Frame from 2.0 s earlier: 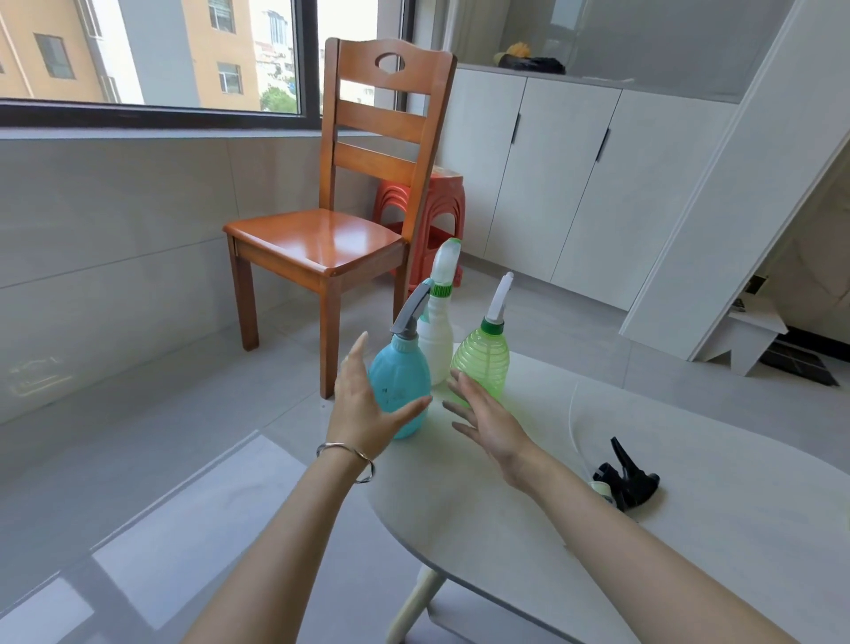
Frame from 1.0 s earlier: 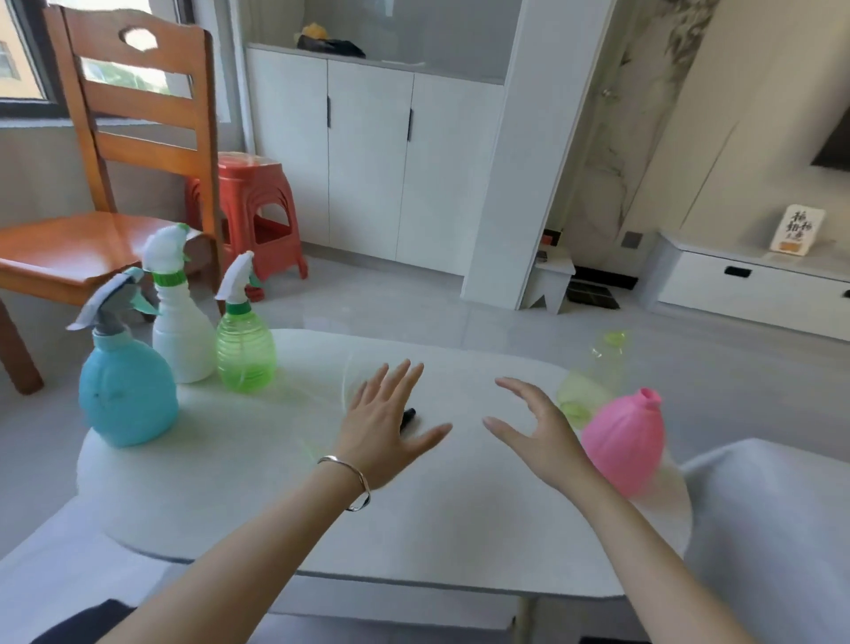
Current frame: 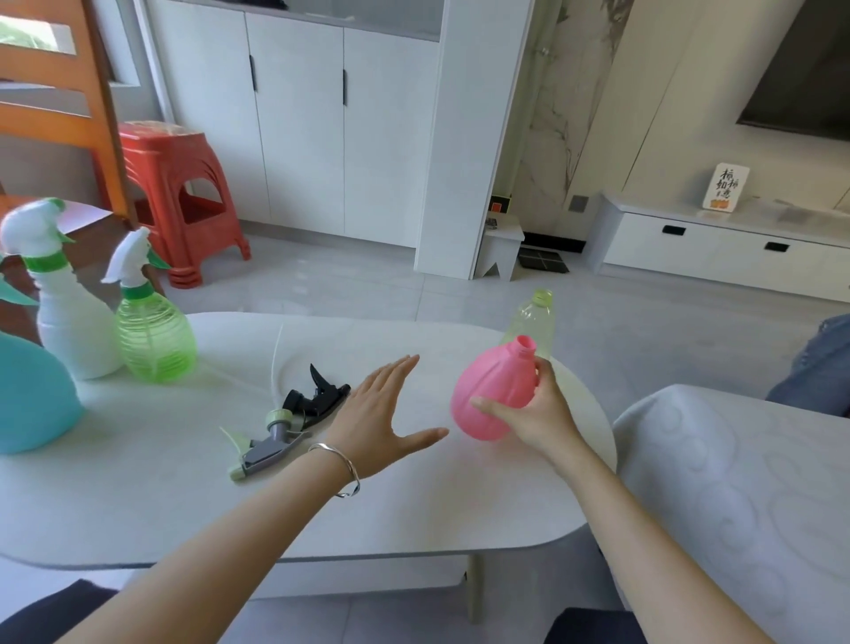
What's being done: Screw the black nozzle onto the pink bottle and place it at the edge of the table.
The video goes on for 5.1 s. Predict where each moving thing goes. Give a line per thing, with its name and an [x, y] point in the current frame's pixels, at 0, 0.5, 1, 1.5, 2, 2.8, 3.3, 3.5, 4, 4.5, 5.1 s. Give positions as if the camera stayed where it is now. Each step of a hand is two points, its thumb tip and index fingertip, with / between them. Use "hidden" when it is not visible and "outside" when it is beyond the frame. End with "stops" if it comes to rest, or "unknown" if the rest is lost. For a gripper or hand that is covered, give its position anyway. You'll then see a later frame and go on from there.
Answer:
pink bottle: [494, 389] [308, 350] [204, 327] [201, 334] [226, 354] [268, 369] [286, 366] [287, 357] [292, 356] [280, 364] [281, 346]
black spray nozzle: [316, 400] [316, 400] [316, 400] [340, 411] [408, 342] [397, 354] [384, 350] [387, 349] [398, 348] [384, 355] [388, 350]
left hand: [446, 430]/[418, 350] [332, 392]/[295, 335] [231, 360]/[192, 314] [228, 368]/[186, 320] [246, 383]/[200, 339] [258, 390]/[249, 343] [241, 332]/[278, 358] [257, 333]/[271, 342] [266, 363]/[273, 341] [256, 349]/[283, 358] [257, 358]/[277, 340]
right hand: [473, 400]/[518, 354] [369, 357]/[371, 346] [306, 392]/[295, 391] [317, 436]/[332, 410] [404, 336]/[392, 346] [382, 343]/[376, 348] [371, 340]/[362, 335] [376, 343]/[368, 336] [381, 338]/[374, 340] [366, 342]/[362, 346] [368, 339]/[363, 343]

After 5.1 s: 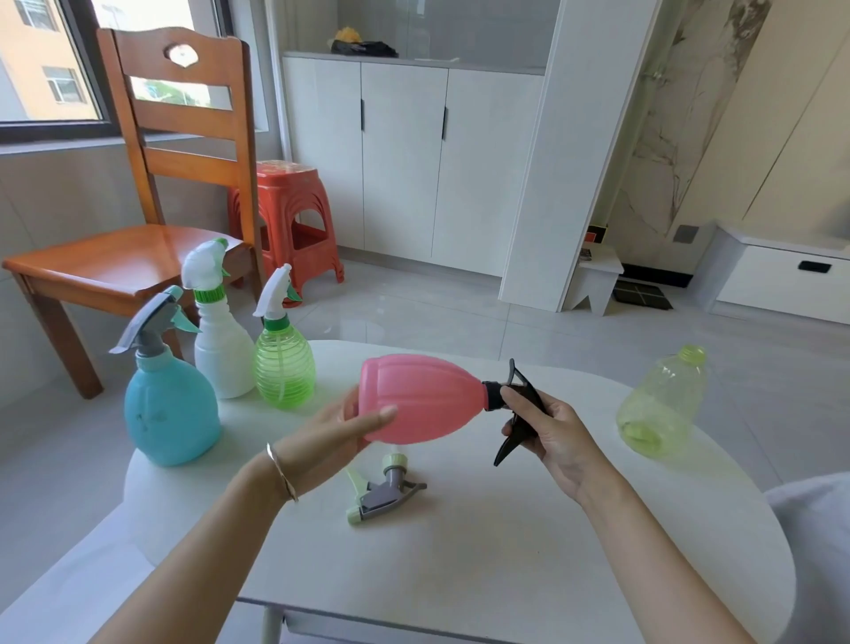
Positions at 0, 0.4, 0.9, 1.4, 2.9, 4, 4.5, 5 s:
pink bottle: [421, 397] [417, 404] [410, 416] [409, 406] [276, 395] [258, 424] [241, 421] [241, 421]
black spray nozzle: [518, 405] [511, 407] [506, 412] [505, 413] [298, 307] [248, 341] [233, 337] [233, 337]
left hand: [398, 408]/[404, 384] [393, 396]/[387, 373] [396, 396]/[396, 398] [400, 407]/[379, 370] [98, 397]/[91, 364] [174, 406]/[130, 375] [269, 405]/[237, 330] [508, 448]/[479, 380]
right hand: [503, 393]/[492, 395] [496, 394]/[487, 393] [490, 399]/[481, 393] [489, 396]/[481, 399] [223, 411]/[284, 355] [211, 445]/[256, 376] [351, 435]/[369, 376] [581, 419]/[628, 372]

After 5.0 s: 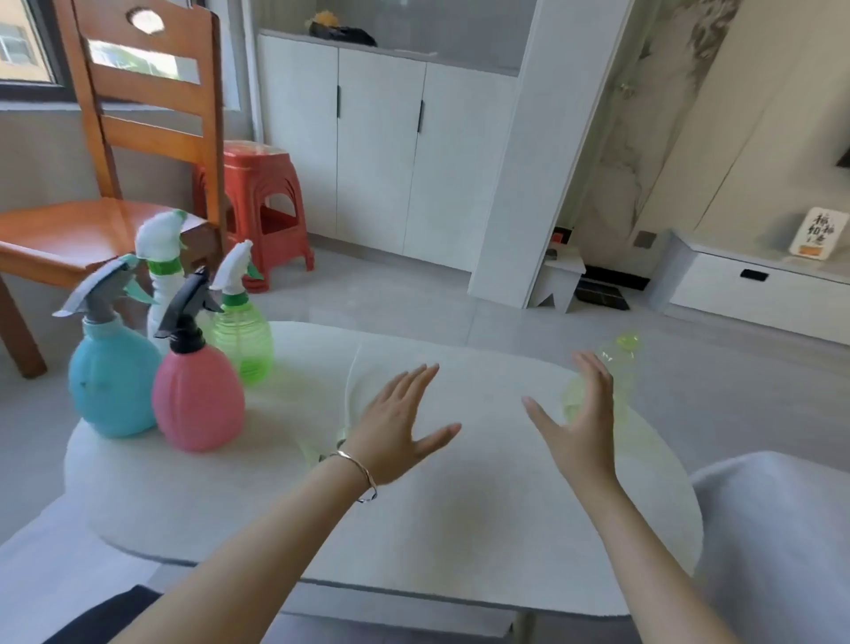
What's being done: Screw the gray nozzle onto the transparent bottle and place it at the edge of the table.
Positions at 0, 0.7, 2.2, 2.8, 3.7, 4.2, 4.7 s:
transparent yellow-green bottle: [606, 382] [588, 380] [319, 358] [361, 379] [400, 403] [393, 393] [399, 387]
gray nozzle with light green trigger: [338, 465] [338, 465] [393, 451] [570, 374] [518, 379] [508, 367] [509, 365]
left hand: [457, 421]/[434, 359] [501, 413]/[480, 362] [330, 402]/[304, 345] [359, 426]/[340, 360] [384, 424]/[365, 364] [356, 352]/[363, 384] [390, 407]/[368, 364]
right hand: [526, 396]/[570, 354] [566, 385]/[606, 368] [383, 463]/[394, 443] [564, 367]/[547, 359] [488, 393]/[490, 380] [472, 394]/[471, 372] [476, 382]/[475, 373]

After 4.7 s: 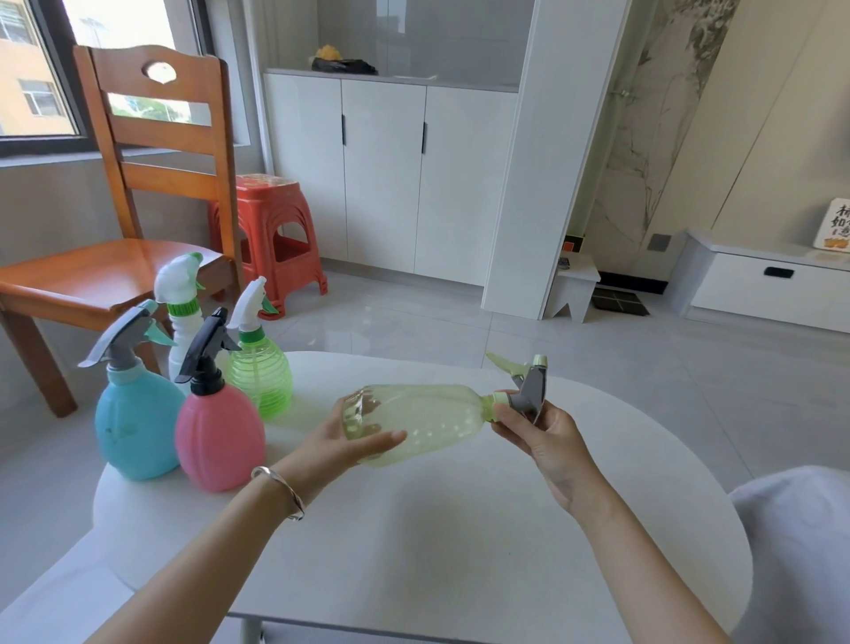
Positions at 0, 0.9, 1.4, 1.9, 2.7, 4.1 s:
transparent yellow-green bottle: [416, 420] [417, 415] [409, 419] [411, 418] [416, 422] [328, 388]
gray nozzle with light green trigger: [527, 390] [530, 399] [529, 398] [526, 388] [525, 388] [415, 269]
left hand: [407, 444]/[383, 395] [383, 417]/[388, 406] [380, 402]/[380, 401] [380, 397]/[381, 404] [385, 402]/[386, 416] [350, 464]/[318, 359]
right hand: [495, 410]/[492, 400] [498, 409]/[488, 410] [493, 402]/[481, 406] [498, 402]/[482, 394] [497, 402]/[488, 397] [389, 305]/[384, 306]

